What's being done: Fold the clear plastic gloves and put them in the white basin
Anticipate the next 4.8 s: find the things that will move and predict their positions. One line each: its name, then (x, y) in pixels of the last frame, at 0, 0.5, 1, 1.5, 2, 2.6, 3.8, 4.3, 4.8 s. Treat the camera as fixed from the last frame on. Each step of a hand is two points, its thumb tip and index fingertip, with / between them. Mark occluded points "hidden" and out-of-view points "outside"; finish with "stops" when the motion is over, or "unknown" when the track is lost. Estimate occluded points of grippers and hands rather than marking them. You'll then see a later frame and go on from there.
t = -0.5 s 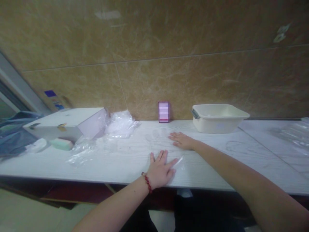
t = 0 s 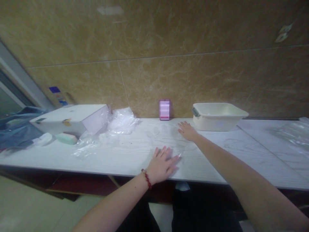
left hand: (177, 169)/(180, 158) (169, 150)/(173, 147) (165, 144)/(168, 137) (158, 132)/(158, 127) (149, 132)/(150, 129) (178, 157)/(181, 143) (174, 138)/(175, 136) (173, 135)/(174, 139) (169, 140)/(169, 137)
right hand: (178, 130)/(177, 125) (170, 156)/(167, 146) (167, 157)/(167, 145) (171, 151)/(170, 142) (187, 138)/(189, 137) (189, 137)/(190, 136) (180, 137)/(182, 133) (175, 139)/(175, 135) (182, 141)/(180, 140)

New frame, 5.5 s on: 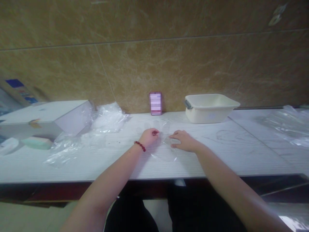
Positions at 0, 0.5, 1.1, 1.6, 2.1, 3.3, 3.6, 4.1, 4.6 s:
clear plastic glove: (163, 139) (161, 136) (156, 137) (153, 135) (151, 136) (151, 138) (151, 139) (150, 140) (153, 138)
left hand: (159, 136)/(160, 133) (166, 148)/(170, 142) (135, 127)/(133, 125) (139, 127)/(139, 128) (142, 126)/(142, 124) (144, 137)/(143, 133) (144, 135)/(144, 133) (143, 134)/(143, 133) (146, 135)/(146, 136)
right hand: (172, 146)/(169, 138) (173, 150)/(169, 136) (172, 145)/(170, 134) (169, 129)/(167, 128) (145, 129)/(143, 121) (153, 130)/(151, 130) (150, 133)/(149, 131) (147, 136)/(145, 130) (155, 131)/(152, 131)

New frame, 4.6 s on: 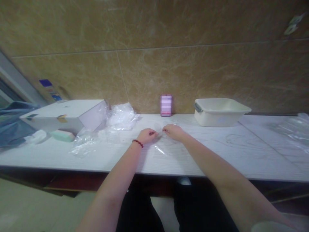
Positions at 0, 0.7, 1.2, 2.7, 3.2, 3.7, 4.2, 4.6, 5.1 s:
clear plastic glove: (164, 138) (166, 138) (166, 138) (173, 157) (175, 148) (171, 141) stops
left hand: (157, 135)/(157, 135) (157, 136)/(158, 133) (156, 135)/(157, 130) (161, 155)/(168, 152) (165, 153)/(168, 154) (162, 136)/(161, 137) (160, 135)/(158, 130) (159, 132)/(157, 128) (160, 144)/(155, 139)
right hand: (166, 131)/(163, 131) (172, 132)/(168, 133) (176, 132)/(169, 132) (193, 186)/(181, 159) (186, 152)/(181, 153) (181, 138)/(183, 139) (180, 138)/(181, 134) (180, 137)/(182, 130) (180, 137)/(181, 131)

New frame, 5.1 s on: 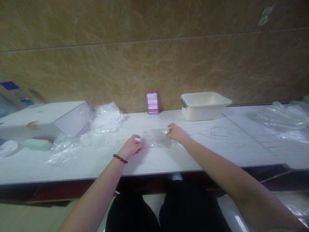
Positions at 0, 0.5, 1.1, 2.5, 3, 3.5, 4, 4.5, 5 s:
clear plastic glove: (156, 138) (156, 138) (156, 138) (157, 140) (158, 141) (159, 132) (150, 132) (151, 134) (152, 131)
left hand: (145, 143)/(141, 139) (143, 139)/(142, 135) (151, 137)/(154, 133) (156, 156)/(158, 137) (158, 156)/(159, 138) (154, 134)/(160, 134) (144, 125)/(148, 123) (147, 131)/(149, 125) (146, 131)/(149, 127)
right hand: (167, 134)/(168, 128) (166, 134)/(167, 128) (156, 137)/(154, 132) (167, 148)/(166, 151) (168, 147)/(169, 149) (161, 117)/(159, 122) (157, 130)/(155, 127) (158, 129)/(157, 129) (161, 127)/(159, 126)

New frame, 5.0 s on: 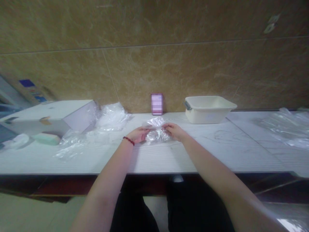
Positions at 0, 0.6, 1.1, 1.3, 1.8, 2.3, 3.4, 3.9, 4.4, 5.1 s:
clear plastic glove: (156, 131) (159, 131) (159, 130) (159, 129) (157, 125) (158, 127) (158, 129) (159, 129) (159, 131) (157, 123)
left hand: (150, 131)/(153, 127) (149, 126)/(151, 120) (152, 128)/(153, 125) (152, 127)/(153, 123) (150, 126)/(150, 120) (150, 127)/(151, 121) (152, 131)/(153, 122) (153, 133)/(154, 123) (152, 133)/(154, 124) (154, 130)/(148, 119)
right hand: (165, 128)/(163, 127) (167, 126)/(168, 125) (166, 126)/(168, 126) (166, 124)/(169, 122) (166, 123)/(164, 122) (165, 125)/(162, 123) (162, 129)/(163, 129) (163, 129)/(167, 121) (164, 127)/(164, 126) (160, 127)/(158, 128)

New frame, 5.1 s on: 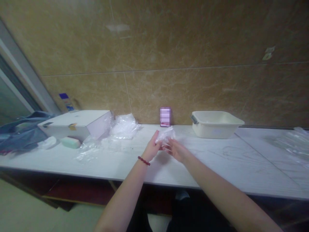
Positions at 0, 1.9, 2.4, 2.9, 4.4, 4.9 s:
clear plastic glove: (166, 135) (211, 122) hidden hidden hidden hidden
left hand: (163, 141)/(158, 131) (149, 159)/(147, 151) (150, 159)/(149, 151) (149, 160)/(150, 152) unknown
right hand: (169, 139)/(167, 140) (215, 117)/(216, 119) unknown

